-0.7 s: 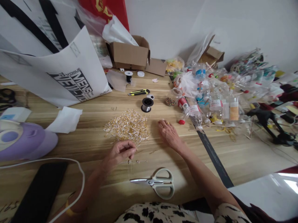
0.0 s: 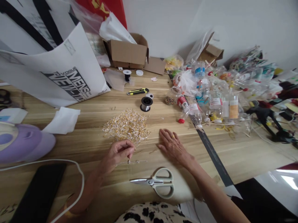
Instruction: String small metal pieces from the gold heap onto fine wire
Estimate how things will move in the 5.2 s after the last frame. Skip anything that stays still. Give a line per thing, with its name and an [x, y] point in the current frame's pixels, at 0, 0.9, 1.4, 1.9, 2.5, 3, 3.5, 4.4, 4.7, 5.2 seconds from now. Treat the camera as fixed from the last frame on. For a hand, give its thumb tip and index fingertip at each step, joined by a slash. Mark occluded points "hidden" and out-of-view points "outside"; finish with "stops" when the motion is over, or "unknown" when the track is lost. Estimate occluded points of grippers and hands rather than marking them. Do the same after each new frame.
fine beading wire: [130, 156] [130, 155] [129, 156] [129, 156] [130, 155] [131, 155] [130, 156] [136, 142] [138, 140] [139, 140]
left hand: [135, 150]/[133, 152] [133, 149]/[131, 151] [133, 150]/[131, 152] [133, 149]/[131, 152] [133, 147]/[131, 151] [134, 147]/[132, 150] [135, 150]/[133, 152] [135, 144]/[136, 146] [137, 142]/[138, 143] [137, 143]/[138, 145]
right hand: [159, 145]/[158, 132] [169, 150]/[166, 139] [160, 136]/[158, 133] [152, 129]/[153, 131] [194, 142]/[197, 146] unknown

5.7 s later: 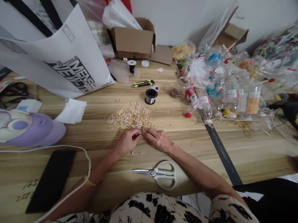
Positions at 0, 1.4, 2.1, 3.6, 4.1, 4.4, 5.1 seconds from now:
left hand: [139, 136]/[141, 138] [144, 143]/[142, 147] [141, 136]/[140, 137] [141, 136]/[142, 136] stops
right hand: [146, 137]/[143, 135] [148, 133]/[146, 133] [147, 137]/[147, 139] stops

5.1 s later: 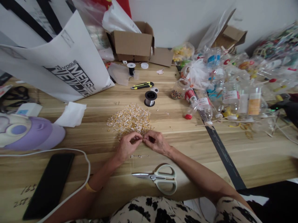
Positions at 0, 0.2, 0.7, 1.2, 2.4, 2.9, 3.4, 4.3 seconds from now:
fine beading wire: [142, 139] [143, 138] [143, 138] [146, 134] [143, 137] [145, 133] stops
left hand: [141, 140]/[143, 140] [141, 139]/[143, 139] [141, 139]/[143, 138] [141, 138]/[143, 139] [141, 137]/[142, 137] [137, 132]/[138, 133] [142, 136]/[142, 137] [143, 138]/[142, 140]
right hand: [145, 140]/[145, 142] [144, 140]/[145, 141] [143, 141]/[144, 142] [147, 135]/[147, 136] [144, 140]/[144, 141] [148, 135]/[146, 136] [148, 134]/[147, 135] [149, 134]/[148, 135]

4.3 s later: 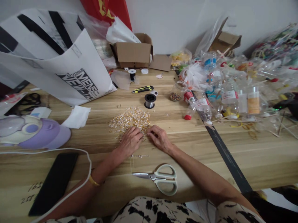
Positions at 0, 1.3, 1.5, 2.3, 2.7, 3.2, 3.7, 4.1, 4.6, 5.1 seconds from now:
left hand: [143, 138]/[142, 140] [144, 135]/[143, 134] stops
right hand: [148, 133]/[148, 135] [147, 137]/[146, 138] stops

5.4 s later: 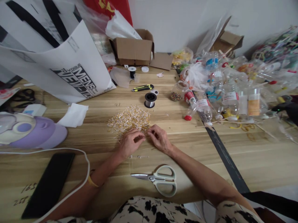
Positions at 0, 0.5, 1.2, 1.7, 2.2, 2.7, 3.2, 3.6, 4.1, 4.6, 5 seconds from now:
left hand: [144, 138]/[144, 139] [145, 140]/[145, 141] [145, 143]/[148, 145] [146, 144]/[151, 146] [147, 144]/[151, 146] [146, 140]/[146, 143] [146, 130]/[146, 130] [145, 130]/[146, 133] [143, 129]/[144, 131] [140, 128]/[142, 128] [139, 127]/[142, 128]
right hand: [149, 133]/[148, 135] [150, 131]/[150, 133] [151, 130]/[150, 131] [151, 129]/[150, 131] [151, 128]/[151, 130] [150, 129]/[149, 129] [149, 130]/[148, 132] stops

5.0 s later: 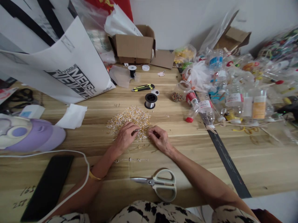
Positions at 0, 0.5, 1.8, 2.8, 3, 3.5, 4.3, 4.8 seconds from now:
left hand: [138, 130]/[141, 130] [142, 133]/[142, 135] [140, 131]/[141, 134] [139, 130]/[141, 131] [139, 129]/[140, 131] [141, 131]/[141, 133] [143, 134]/[143, 137] [140, 131]/[141, 131]

